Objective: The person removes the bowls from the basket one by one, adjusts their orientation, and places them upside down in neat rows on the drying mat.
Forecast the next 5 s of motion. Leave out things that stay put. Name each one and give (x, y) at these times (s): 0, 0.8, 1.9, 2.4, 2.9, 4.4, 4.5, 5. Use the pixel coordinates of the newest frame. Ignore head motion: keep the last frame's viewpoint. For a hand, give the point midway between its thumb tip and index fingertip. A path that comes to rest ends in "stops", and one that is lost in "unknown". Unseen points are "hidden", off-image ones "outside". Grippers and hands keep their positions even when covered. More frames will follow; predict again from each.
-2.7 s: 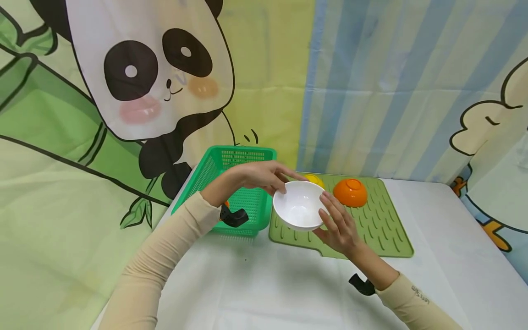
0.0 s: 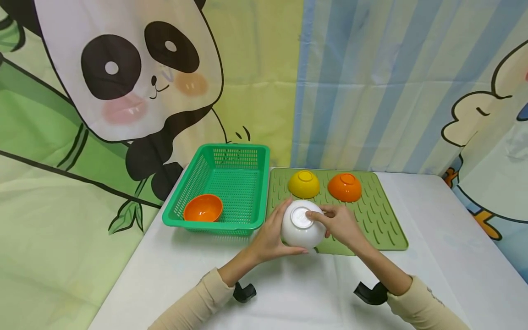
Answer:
left hand: (298, 226) (304, 219) (305, 218) (303, 219) (303, 219) (208, 201) (206, 202) (204, 202)

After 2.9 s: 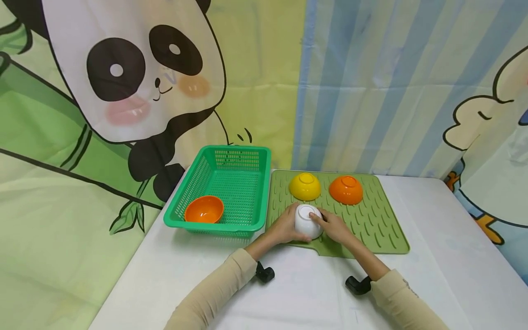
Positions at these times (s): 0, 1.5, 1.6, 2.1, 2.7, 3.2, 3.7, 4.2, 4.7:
orange bowl: (205, 212) (205, 212) (206, 212) (211, 211) (221, 205) (234, 191) (266, 201) (281, 208) (291, 207)
left hand: (304, 221) (209, 202) (208, 203) (205, 203) (209, 199) (221, 187) (252, 193) (267, 198) (276, 197)

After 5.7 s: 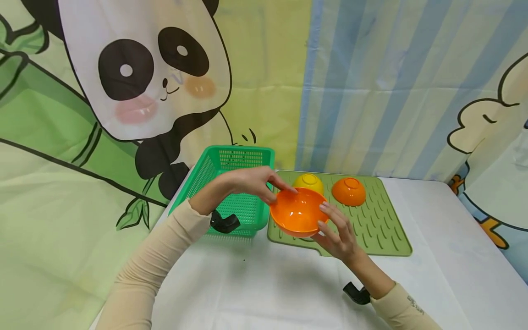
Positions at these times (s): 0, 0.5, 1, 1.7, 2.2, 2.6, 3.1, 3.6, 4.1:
orange bowl: (299, 212) (315, 201) (318, 192) (315, 204) (312, 221) (319, 226) (359, 223) (364, 223) (360, 225)
left hand: (284, 199) (292, 184) (298, 199) (303, 207) (306, 220) (317, 226) (355, 222) (362, 222) (357, 225)
right hand: (310, 228) (328, 207) (336, 197) (332, 201) (323, 209) (328, 213) (366, 211) stops

